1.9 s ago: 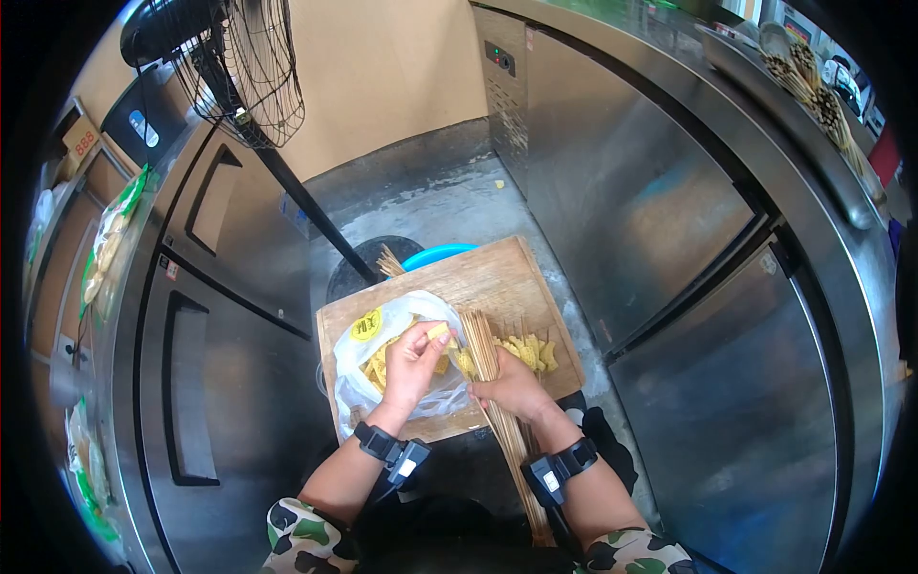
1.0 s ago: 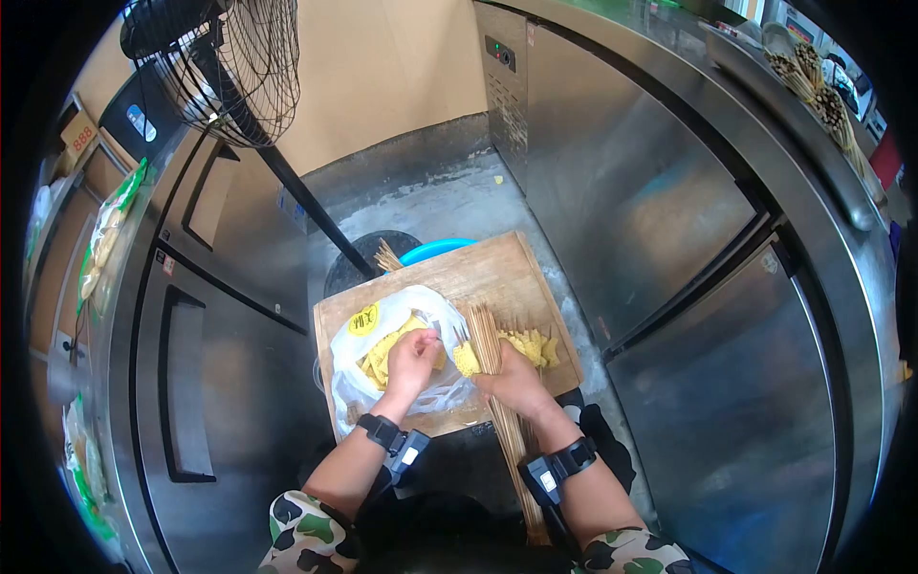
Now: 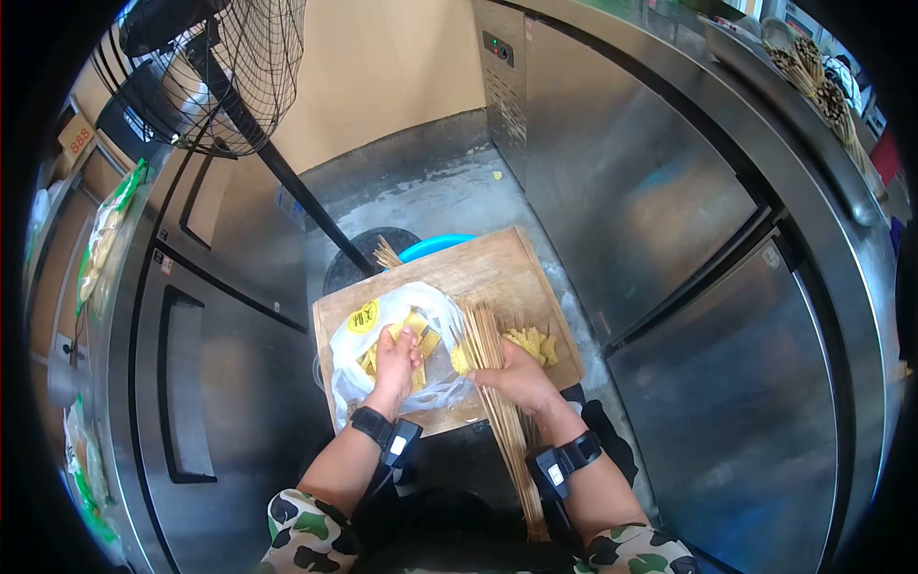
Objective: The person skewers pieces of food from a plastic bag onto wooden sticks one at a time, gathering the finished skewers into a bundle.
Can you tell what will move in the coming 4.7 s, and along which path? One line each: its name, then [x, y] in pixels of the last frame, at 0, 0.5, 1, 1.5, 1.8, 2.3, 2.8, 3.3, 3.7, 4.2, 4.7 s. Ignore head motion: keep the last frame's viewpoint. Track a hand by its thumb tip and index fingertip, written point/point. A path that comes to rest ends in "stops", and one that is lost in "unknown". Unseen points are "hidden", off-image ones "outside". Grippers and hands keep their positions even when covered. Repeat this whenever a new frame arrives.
yellow food slice: [400, 336] [412, 326] [427, 305] [437, 313] [437, 321] [457, 347] stops
left hand: [409, 328]/[411, 329] [410, 316]/[418, 325] [428, 305]/[430, 293] [439, 318]/[441, 302] [430, 307]/[436, 301] [434, 335]/[433, 329] [433, 357]/[430, 346] [435, 359]/[434, 346] [430, 326]/[432, 333] [411, 317]/[424, 328] [419, 319]/[423, 314]

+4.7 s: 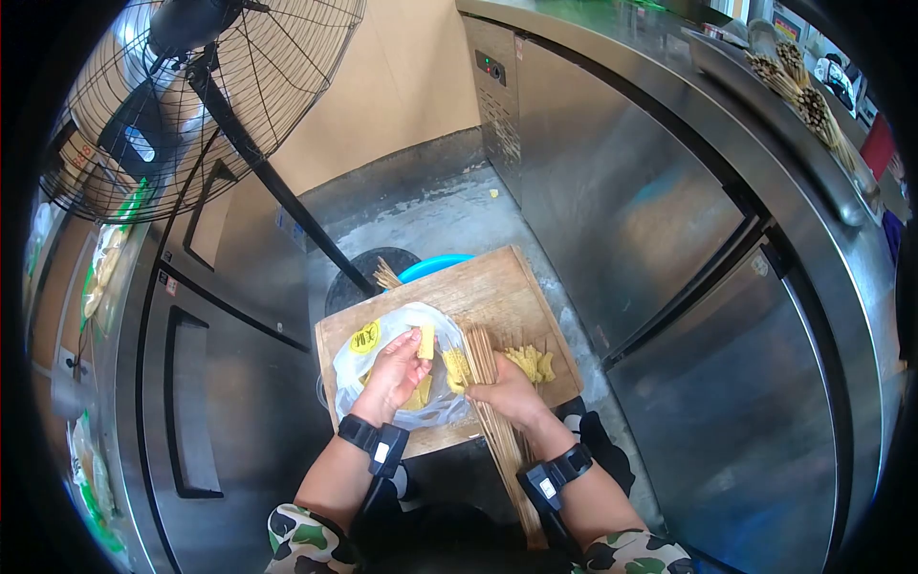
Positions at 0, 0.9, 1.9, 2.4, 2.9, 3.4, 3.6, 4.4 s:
yellow food slice: [425, 342] [429, 332] [460, 374] [454, 369] stops
yellow food slice: hidden hidden hidden hidden [413, 365] [417, 343] [410, 341] [425, 334]
left hand: [419, 339]/[423, 334] [422, 334]/[422, 329] [453, 358]/[453, 355] [422, 387]/[416, 377] [412, 360]/[417, 356] [410, 334]/[415, 348] [413, 334]/[419, 337] [425, 340]/[426, 330]

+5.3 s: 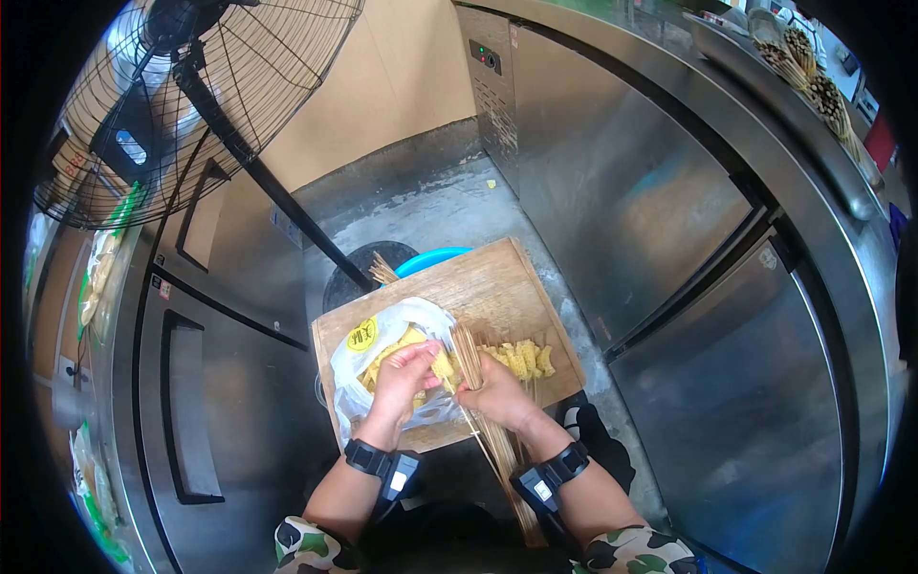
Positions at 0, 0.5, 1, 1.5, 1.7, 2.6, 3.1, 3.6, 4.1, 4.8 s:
yellow food slice: hidden hidden hidden [405, 366] [402, 362] [414, 338] [416, 340] [416, 343] [418, 351] [427, 359]
left hand: [433, 349]/[440, 347] [456, 359]/[457, 352] [417, 404]/[413, 389] [410, 364]/[414, 359] [400, 349]/[407, 357] [413, 341]/[423, 336] [401, 328]/[409, 322] [408, 331]/[414, 324] [407, 334]/[416, 329] [441, 357]/[443, 347]
right hand: [456, 395]/[456, 367] [458, 390]/[453, 386] [445, 389]/[445, 390] [449, 393]/[448, 390] [448, 393]/[449, 390] [446, 399]/[452, 391] [445, 401]/[451, 392] [444, 401]/[451, 392] [443, 402]/[449, 393] [449, 391]/[445, 388]

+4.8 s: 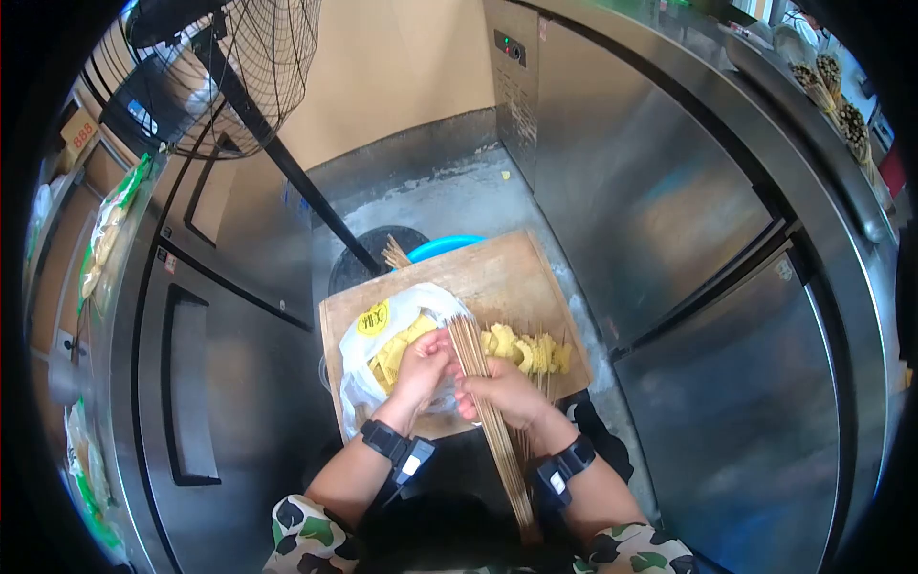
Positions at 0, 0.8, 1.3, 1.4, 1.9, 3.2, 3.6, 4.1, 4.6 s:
yellow food slice: hidden [406, 359] [417, 338] [405, 330] [408, 321] [432, 335] [448, 357] [454, 354] [459, 353]
left hand: [454, 345]/[456, 335] [407, 358]/[411, 350] [409, 329]/[418, 337] [406, 324]/[414, 330] [409, 322]/[407, 316] [426, 324]/[427, 320] [438, 335]/[446, 337] [398, 389]/[396, 374] [395, 381]/[399, 375]

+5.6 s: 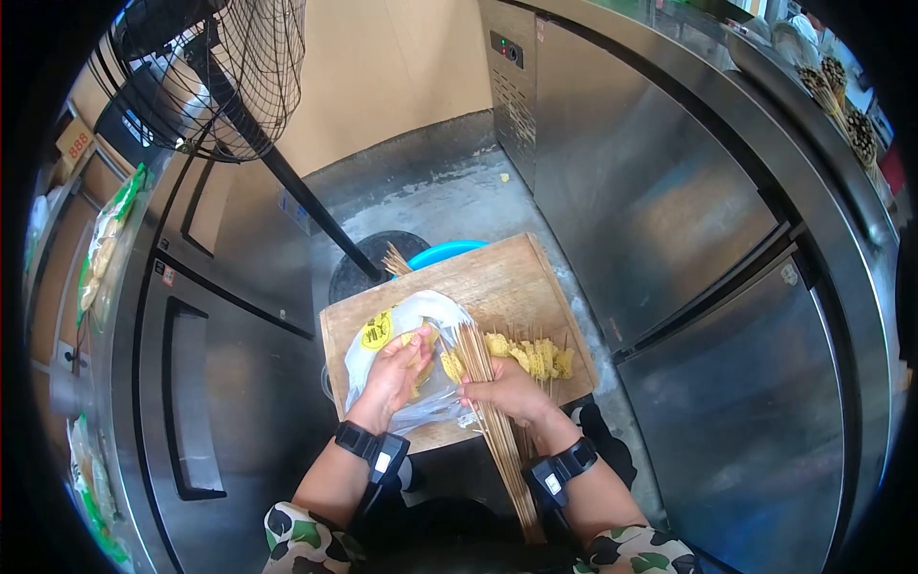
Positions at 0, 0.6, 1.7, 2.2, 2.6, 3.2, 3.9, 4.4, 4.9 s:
yellow food slice: [417, 337] [418, 327] [435, 349] hidden hidden hidden hidden hidden hidden
yellow food slice: hidden hidden hidden hidden hidden [409, 352] [424, 336] stops
left hand: [417, 337]/[426, 332] [413, 323]/[419, 312] [421, 332]/[430, 326] [454, 356]/[456, 345] [406, 370]/[401, 352] [402, 335]/[408, 346] [427, 340]/[428, 350] [414, 332]/[415, 322] [422, 339]/[420, 327]

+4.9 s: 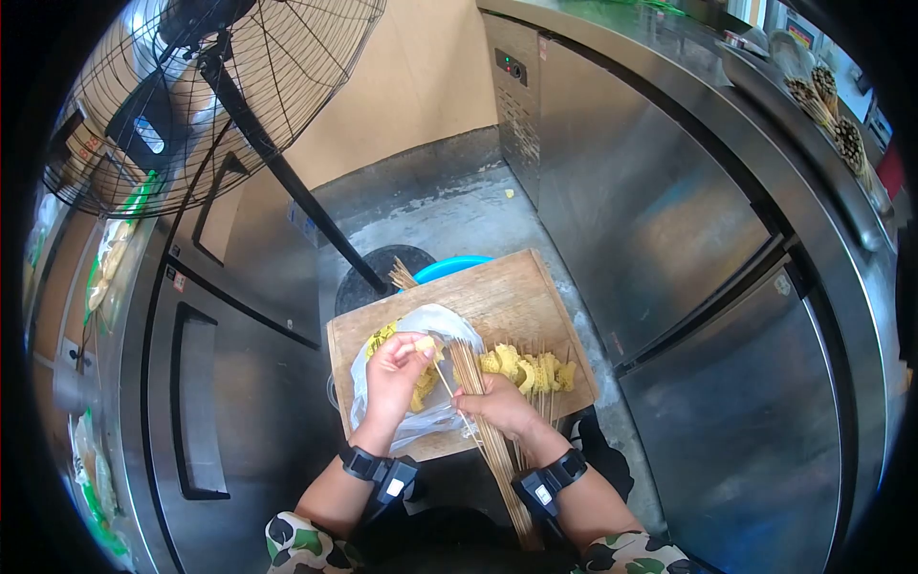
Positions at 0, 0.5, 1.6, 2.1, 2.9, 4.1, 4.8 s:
yellow food slice: [427, 347] [439, 364] hidden hidden hidden hidden hidden
yellow food slice: hidden hidden hidden hidden [409, 354] [435, 357] hidden
left hand: [427, 350]/[425, 339] [428, 348]/[435, 344] [409, 382]/[404, 367] [429, 367]/[425, 358] [403, 346]/[411, 349] [428, 350]/[438, 347] [451, 367]/[456, 360]
right hand: [454, 400]/[456, 401] [457, 402]/[456, 400] [456, 398]/[453, 394] [460, 391]/[458, 385] [456, 391]/[453, 383] [453, 395]/[452, 390] [459, 389]/[457, 380]

